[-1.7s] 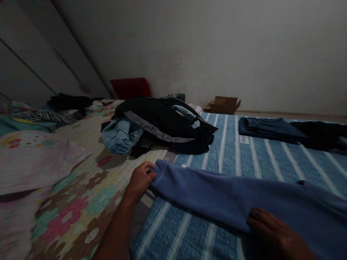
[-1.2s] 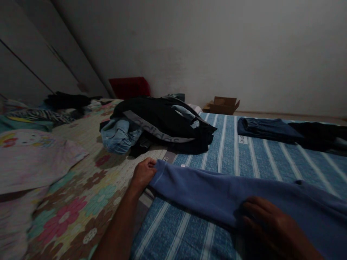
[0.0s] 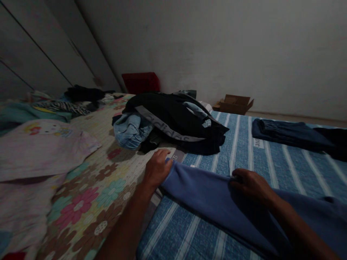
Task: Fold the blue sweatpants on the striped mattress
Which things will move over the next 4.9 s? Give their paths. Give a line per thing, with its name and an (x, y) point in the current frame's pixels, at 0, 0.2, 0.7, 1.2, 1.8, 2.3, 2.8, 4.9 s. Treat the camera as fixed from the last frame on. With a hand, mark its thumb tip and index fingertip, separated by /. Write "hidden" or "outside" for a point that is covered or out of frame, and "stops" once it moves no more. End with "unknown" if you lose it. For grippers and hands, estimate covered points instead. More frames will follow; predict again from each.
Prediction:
blue sweatpants: (263, 219) (262, 219) (262, 218) (263, 220) (263, 218) (256, 210) (258, 211) (259, 203)
left hand: (172, 161)/(174, 155) (191, 178)/(194, 170) (183, 169)/(186, 161) (183, 172)/(184, 169) (183, 168)/(178, 165) unknown
right hand: (233, 182)/(233, 180) (233, 182)/(234, 183) (233, 181)/(238, 186) (233, 183)/(239, 186) (233, 181)/(243, 186) (231, 176)/(240, 177) (239, 188)/(246, 184) outside/(309, 247)

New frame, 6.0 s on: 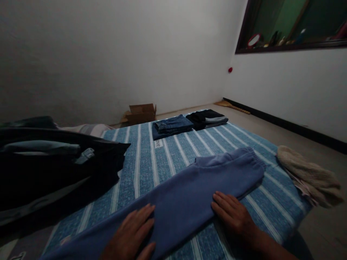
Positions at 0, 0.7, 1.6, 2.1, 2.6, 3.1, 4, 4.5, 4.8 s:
blue sweatpants: (175, 208) (175, 208) (175, 208) (175, 208) (178, 208) (177, 207) (176, 202) (175, 200) (175, 196)
left hand: (148, 242)/(159, 221) (213, 209)/(214, 184) (219, 214)/(216, 186) (221, 218)/(216, 187) (221, 221)/(216, 185) (222, 223)/(212, 180) (208, 185)/(207, 176) (206, 186)/(205, 173) (203, 186)/(204, 170)
right hand: (224, 212)/(212, 207) (242, 195)/(231, 188) (260, 177)/(251, 170) (223, 159)/(218, 158) (196, 164)/(194, 161) (195, 161)/(195, 158) (197, 162)/(197, 164) (196, 164)/(198, 162) (195, 162)/(193, 158)

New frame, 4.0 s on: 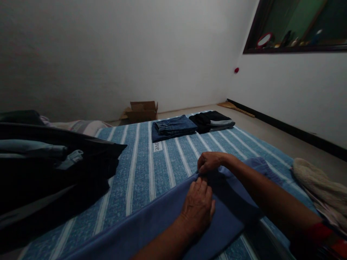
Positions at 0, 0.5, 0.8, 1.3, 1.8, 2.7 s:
blue sweatpants: (175, 220) (174, 217) (174, 212) (176, 203) stops
left hand: (213, 201)/(212, 189) (210, 202)/(210, 186) (207, 200)/(208, 181) (208, 199)/(208, 180) unknown
right hand: (201, 172)/(200, 173) (200, 174)/(201, 171) (198, 171)/(196, 165) (206, 162)/(204, 158) (237, 170)/(239, 160) (265, 178)/(271, 177)

